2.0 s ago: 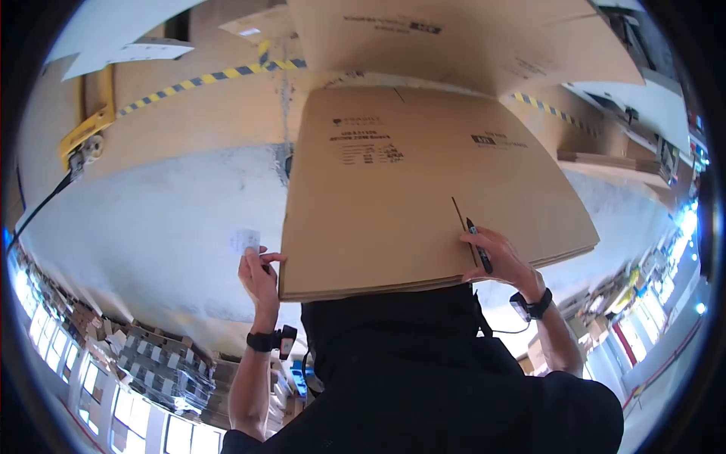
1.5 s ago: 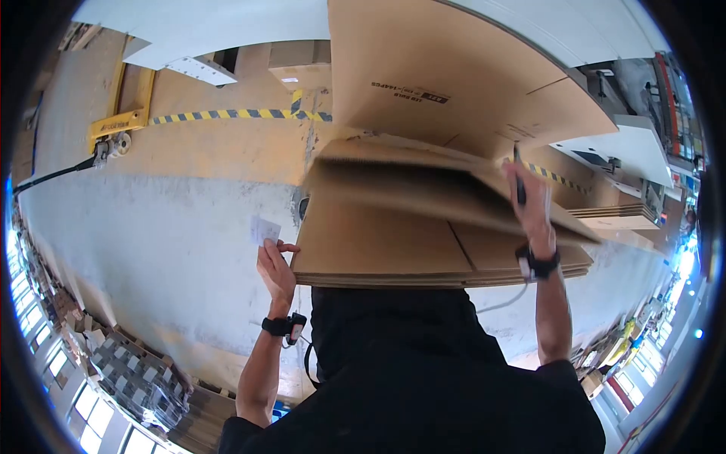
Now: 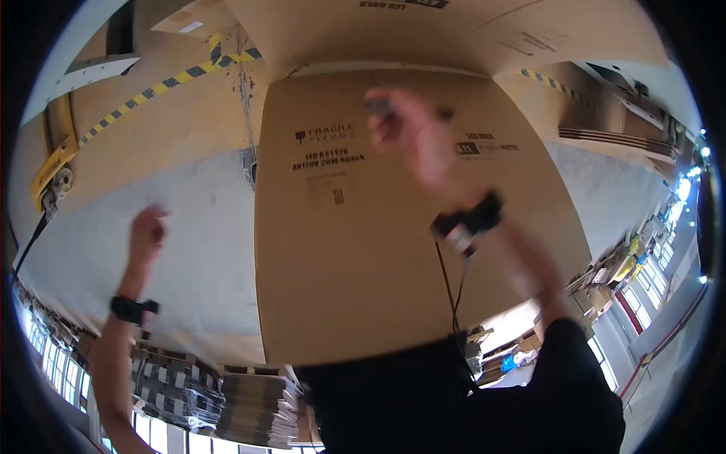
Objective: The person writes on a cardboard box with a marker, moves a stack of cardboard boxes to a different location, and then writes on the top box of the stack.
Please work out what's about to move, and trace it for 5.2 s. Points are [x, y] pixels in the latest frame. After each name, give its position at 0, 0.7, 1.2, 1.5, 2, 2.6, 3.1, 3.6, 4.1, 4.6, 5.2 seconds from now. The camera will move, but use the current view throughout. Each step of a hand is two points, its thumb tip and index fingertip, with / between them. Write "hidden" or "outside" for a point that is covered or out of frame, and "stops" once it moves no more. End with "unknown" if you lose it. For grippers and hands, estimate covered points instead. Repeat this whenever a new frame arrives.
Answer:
black marker: [403, 110] [355, 171] [357, 169] [359, 170] [364, 168] [356, 176] [360, 176] [363, 175] [365, 172] [379, 164] [378, 163]
left hand: [155, 208]/[165, 222] [277, 248]/[281, 246] [277, 245]/[280, 245] [278, 245]/[280, 245] [277, 245]/[280, 245] [275, 248]/[279, 246] [275, 248]/[279, 246] [276, 246]/[279, 245] [275, 247]/[280, 244] [276, 241]/[280, 242] [278, 239]/[281, 240]
right hand: [399, 96]/[372, 99] [339, 170]/[339, 172] [342, 168]/[342, 173] [343, 168]/[344, 174] [348, 168]/[348, 172] [339, 175]/[341, 176] [344, 174]/[345, 179] [348, 172]/[347, 177] [353, 169]/[349, 174] [364, 163]/[362, 165] [364, 162]/[363, 166]

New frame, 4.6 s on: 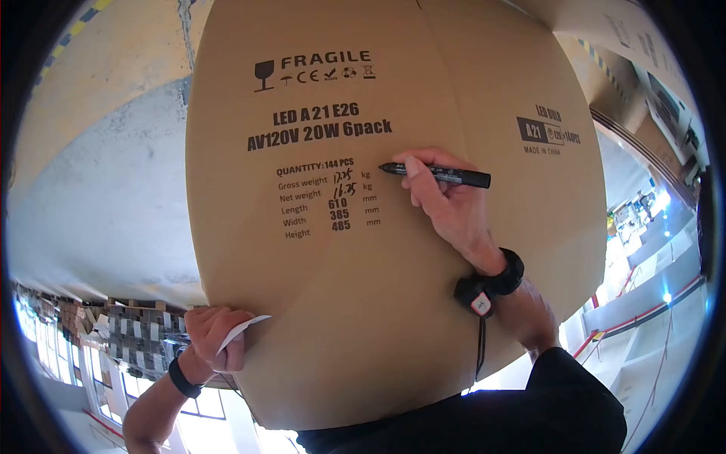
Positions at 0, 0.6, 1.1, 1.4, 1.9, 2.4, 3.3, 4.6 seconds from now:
black marker: [437, 174] [435, 171] [442, 163] [444, 167] [447, 168] [439, 201] [441, 188] [450, 182]
right hand: [406, 165]/[398, 164] [406, 163]/[400, 165] [417, 152]/[410, 154] [417, 158]/[409, 160] [424, 154]/[412, 161] [414, 189]/[404, 185] [410, 178]/[404, 183] [424, 171]/[417, 177]

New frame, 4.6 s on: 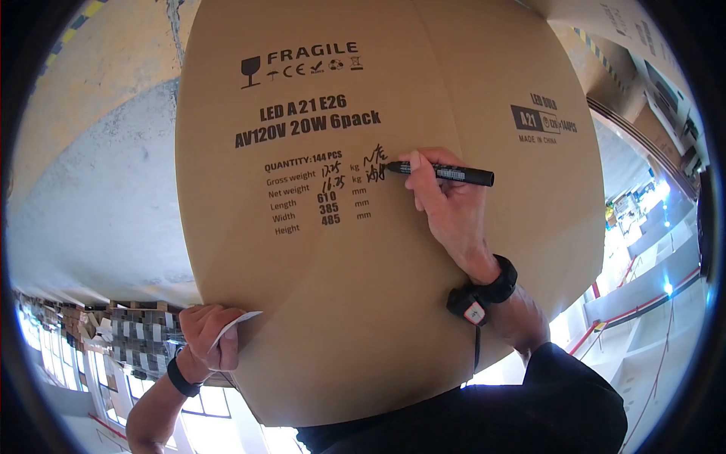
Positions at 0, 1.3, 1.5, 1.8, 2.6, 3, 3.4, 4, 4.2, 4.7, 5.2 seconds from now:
black marker: [440, 171] [432, 208] [435, 208] [434, 205] [434, 196] [432, 207] [436, 206] [439, 201] [444, 193] [448, 193] [451, 196]
right hand: [413, 161]/[406, 168] [410, 202]/[401, 191] [408, 200]/[398, 190] [405, 202]/[398, 190] [406, 192]/[399, 185] [403, 202]/[398, 194] [410, 197]/[404, 192] [410, 192]/[406, 188] [419, 181]/[408, 176] [421, 181]/[413, 179] [420, 186]/[413, 185]

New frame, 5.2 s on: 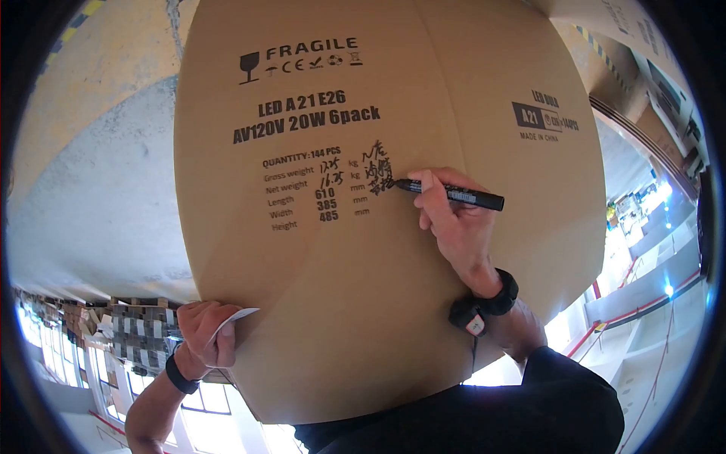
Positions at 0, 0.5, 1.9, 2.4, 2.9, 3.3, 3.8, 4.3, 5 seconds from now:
black marker: [450, 193] [453, 195] [465, 192] [438, 228] [446, 215] [446, 218] [453, 216] [497, 419] hidden
small white paper note: [231, 320] [231, 320] [231, 322] [232, 319] [233, 318] [235, 318] [237, 322] [192, 432] outside
flattened cardboard box: [392, 194] [392, 194] [392, 194] [392, 194] [392, 194] [392, 194] [392, 194] [465, 256] [631, 154]
left hand: [229, 317]/[235, 313] [232, 317]/[236, 312] [232, 320]/[236, 314] [230, 318]/[235, 312] [231, 317]/[236, 311] [231, 317]/[237, 314] [232, 319]/[239, 315] [200, 443]/[213, 426] outside
right hand: [419, 183]/[412, 182] [426, 181]/[417, 182] [441, 177]/[430, 180] [412, 216]/[404, 207] [415, 208]/[408, 201] [422, 203]/[412, 199] [436, 199]/[425, 194] [472, 436]/[481, 422] unknown

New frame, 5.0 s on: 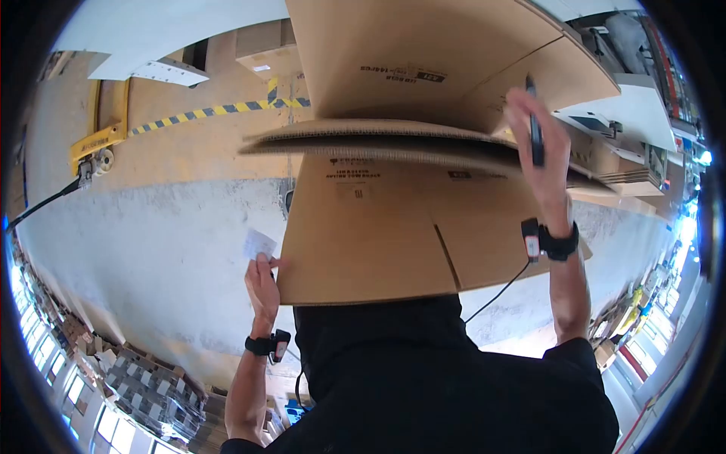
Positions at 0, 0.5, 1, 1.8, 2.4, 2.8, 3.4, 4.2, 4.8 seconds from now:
black marker: [534, 123] [590, 328] [552, 196] [375, 193] [374, 190] [377, 191] stops
small white paper note: [260, 245] [235, 294] [264, 273] [307, 243] stops
flattened cardboard box: [425, 145] [434, 114] stops
left hand: [260, 255]/[272, 265] [240, 297]/[249, 307] [174, 330]/[177, 335] [306, 243]/[309, 243] stops
right hand: [513, 116]/[516, 98] [588, 320]/[590, 306] [551, 195]/[534, 185] [365, 191]/[364, 191] [365, 189]/[365, 189] [366, 189]/[367, 192] stops

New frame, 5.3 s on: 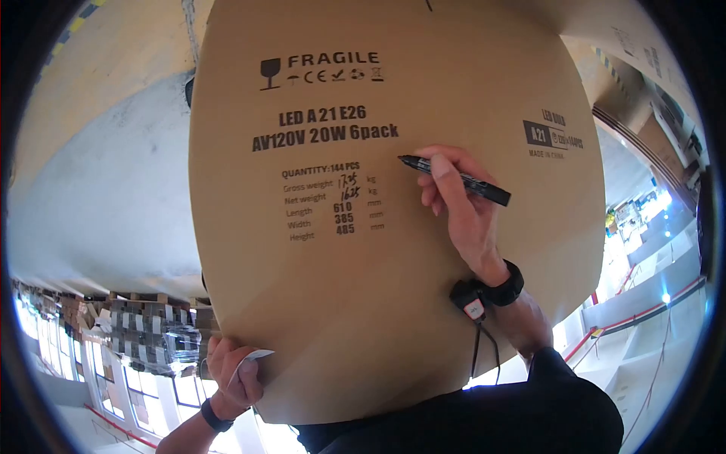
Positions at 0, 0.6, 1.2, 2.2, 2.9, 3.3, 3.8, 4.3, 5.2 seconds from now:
black marker: [456, 179] [439, 185] [451, 172] [456, 178] [443, 201] [441, 204] [450, 199] [452, 197] [457, 196]
right hand: [439, 158]/[425, 156] [411, 175]/[408, 171] [421, 163]/[416, 167] [431, 164]/[420, 171] [413, 191]/[410, 189] [412, 193]/[411, 193] [418, 188]/[416, 195] [426, 178]/[422, 186] [433, 179]/[427, 185]

